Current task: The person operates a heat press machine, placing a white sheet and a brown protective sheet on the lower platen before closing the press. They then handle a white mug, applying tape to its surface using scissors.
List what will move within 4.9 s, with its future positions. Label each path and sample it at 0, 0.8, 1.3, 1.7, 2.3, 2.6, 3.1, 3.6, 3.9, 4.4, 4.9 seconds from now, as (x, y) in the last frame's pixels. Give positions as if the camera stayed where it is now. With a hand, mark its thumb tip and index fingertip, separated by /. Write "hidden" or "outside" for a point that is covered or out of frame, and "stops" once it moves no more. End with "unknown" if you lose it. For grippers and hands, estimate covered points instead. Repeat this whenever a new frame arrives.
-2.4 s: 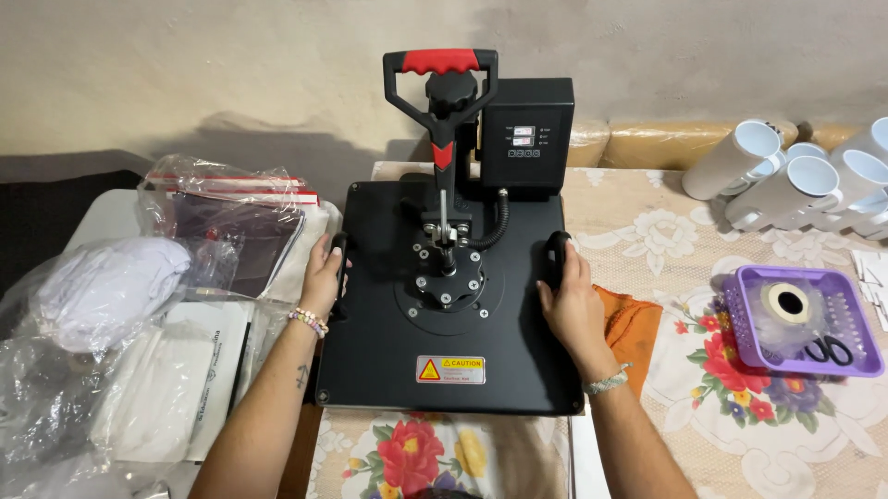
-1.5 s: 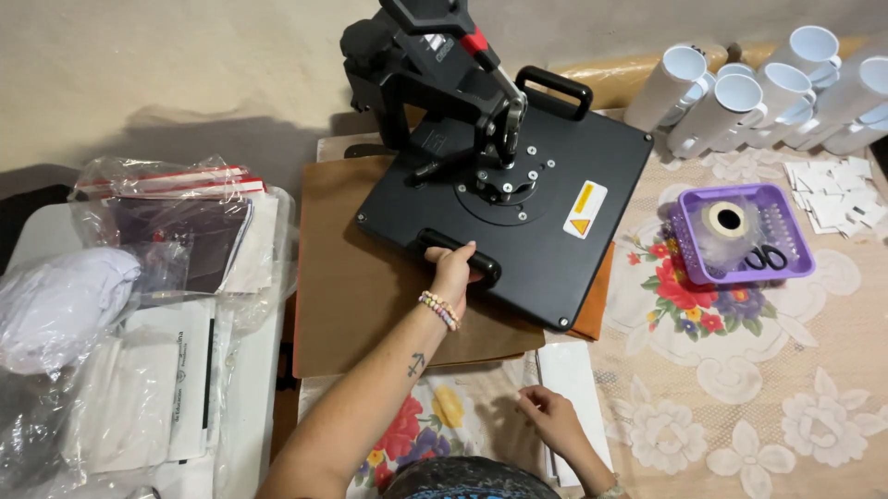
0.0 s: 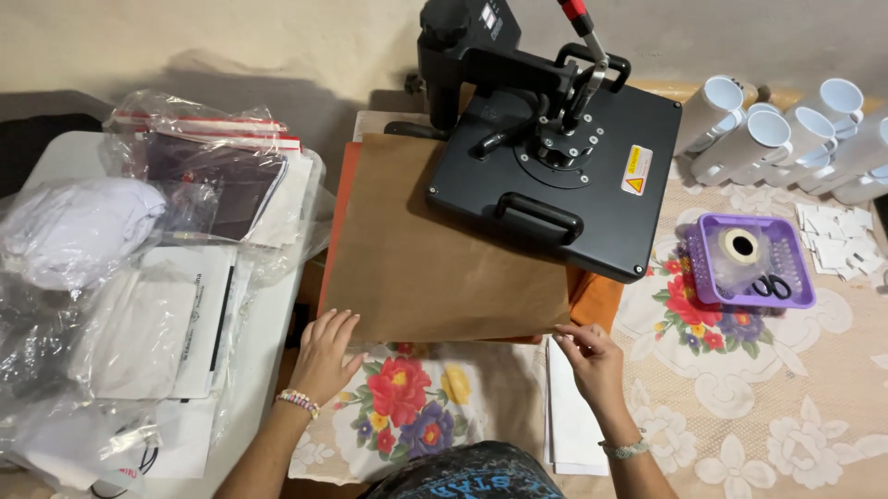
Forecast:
brown protective sheet: (447, 249) (441, 302) (432, 369) (431, 364) (433, 421) (432, 417) (420, 418) stops
white rectangular paper packet: hidden hidden hidden hidden (415, 327) (415, 327) (396, 333) (366, 330) (295, 404) outside outside
left hand: (364, 354)/(357, 316) (310, 412)/(313, 405) (301, 445)/(278, 463) (294, 428)/(286, 447) (323, 400)/(323, 412) (402, 337)/(400, 318) (383, 364)/(378, 350) (372, 357)/(367, 349) (312, 418)/(310, 414) outside outside
right hand: (559, 337)/(557, 328) (570, 417)/(568, 408) (557, 479)/(586, 482) (573, 440)/(569, 445) (555, 411)/(556, 416) (511, 377)/(517, 356) (445, 345)/(447, 338) (390, 328)/(400, 328) (367, 366)/(371, 349) (357, 424)/(347, 418) (366, 418)/(362, 405)

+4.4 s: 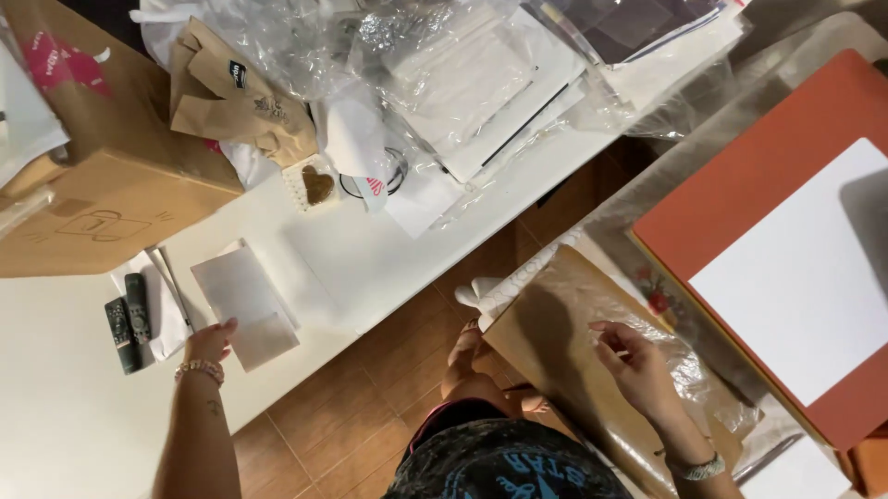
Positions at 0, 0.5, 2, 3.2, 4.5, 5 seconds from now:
white rectangular paper packet: (244, 305) (252, 285) hidden hidden hidden hidden
white rectangular paper packet: (798, 474) (798, 474) outside (871, 271) outside outside
left hand: (237, 317)/(230, 327) (263, 284)/(241, 275) outside/(773, 460) (781, 236)/(766, 236) (725, 211)/(684, 209) (738, 218)/(677, 226)
right hand: (597, 344)/(589, 329) (621, 353)/(620, 337) outside (782, 364)/(798, 351) (874, 386)/(835, 379) (882, 392)/(836, 384)

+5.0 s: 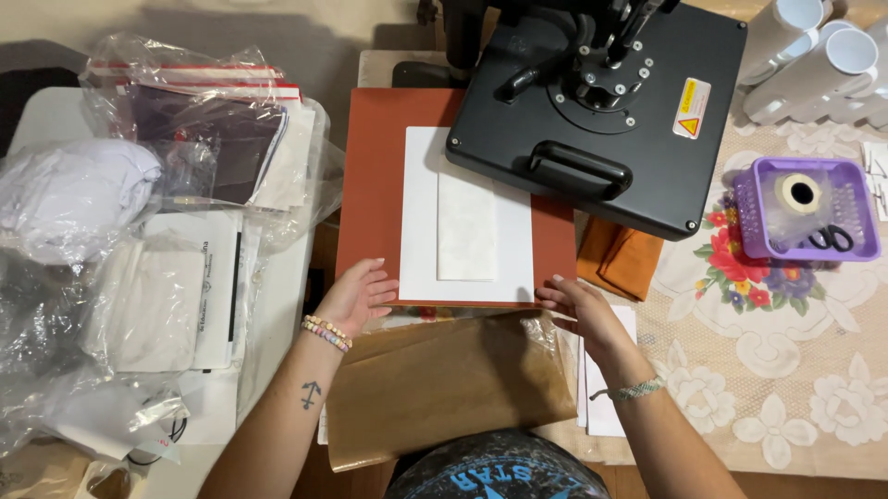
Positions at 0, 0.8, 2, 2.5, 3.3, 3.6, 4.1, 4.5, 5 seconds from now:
left hand: (382, 257)/(383, 274) (404, 272)/(401, 272) (436, 294)/(432, 281) (421, 287)/(423, 273) (393, 321)/(382, 290) (349, 397)/(324, 388) (341, 424)/(310, 418) (343, 425)/(322, 421) (332, 425)/(329, 438)
right hand: (551, 276)/(548, 282) (538, 278)/(529, 287) (522, 264)/(519, 267) (520, 269)/(519, 274) (537, 310)/(552, 310) (543, 376)/(567, 351) (549, 411)/(544, 408) (538, 447)/(528, 454) (540, 412)/(540, 417)

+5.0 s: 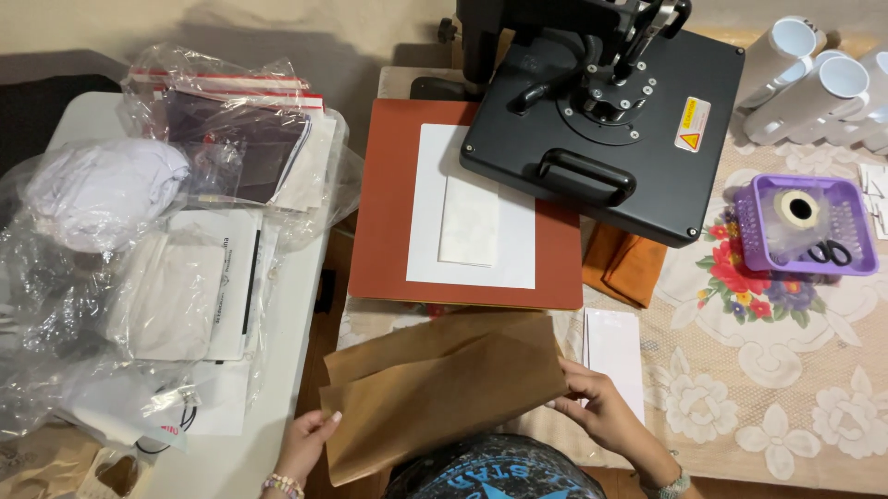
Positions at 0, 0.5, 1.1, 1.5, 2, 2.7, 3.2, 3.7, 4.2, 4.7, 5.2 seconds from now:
brown protective sheet: (444, 388) (476, 288) (460, 297) (457, 286) (459, 295) (458, 280) (463, 224) (459, 213) (462, 203) (465, 209) (462, 214)
left hand: (340, 416)/(337, 429) (366, 220)/(363, 224) (370, 198)/(368, 202) (374, 178)/(366, 192) (359, 226)/(362, 225) (364, 205)/(367, 208) (362, 150)/(363, 154) (353, 172)/(354, 168) (452, 266)/(449, 251) (454, 307)/(457, 275) (566, 237)/(560, 189)
right hand: (545, 400)/(545, 404) (610, 295)/(607, 296) (563, 369)/(586, 389) (552, 336)/(562, 348) (573, 288)/(564, 315) (541, 391)/(539, 387) (577, 304)/(591, 293) (576, 292)/(603, 277) (570, 287)/(598, 280) (578, 298)/(585, 302) (581, 306)/(580, 310)

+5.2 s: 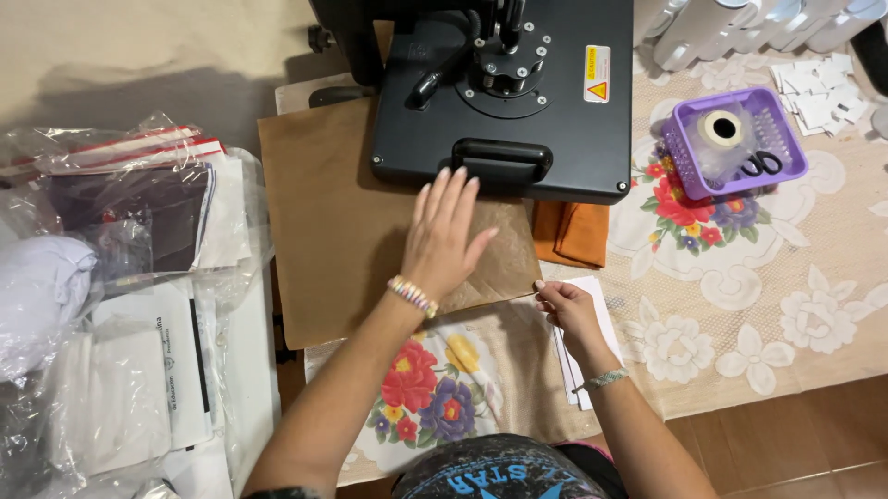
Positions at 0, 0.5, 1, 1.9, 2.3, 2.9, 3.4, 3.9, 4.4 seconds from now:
black heat press swing head with lever: (505, 91) (503, 96) (475, 159) (399, 201) (407, 200) (411, 199) (393, 214) (381, 228) (379, 221)
brown protective sheet: (391, 229) (430, 319) stops
left hand: (496, 230)/(476, 182) (547, 186)/(534, 162) (443, 228)/(424, 228) (303, 242)/(291, 240) (307, 230)/(297, 233) (305, 228)/(302, 232) (297, 236)/(295, 243) (466, 314)/(421, 275) (496, 293)/(434, 305)
right hand: (538, 287)/(539, 290) (542, 289)/(538, 289) (545, 295)/(539, 292) (582, 255)/(586, 251) unknown

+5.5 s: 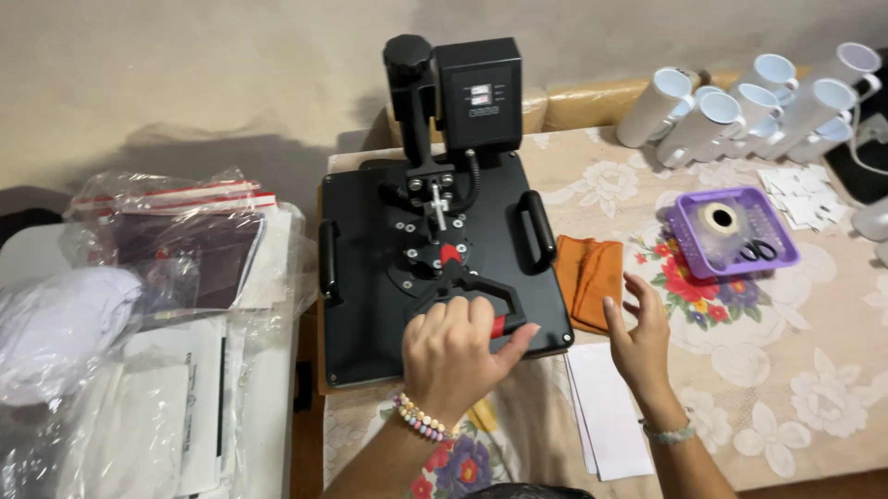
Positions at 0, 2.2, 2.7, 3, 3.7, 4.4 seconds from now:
right hand: (608, 300)/(625, 273) outside outside outside outside outside

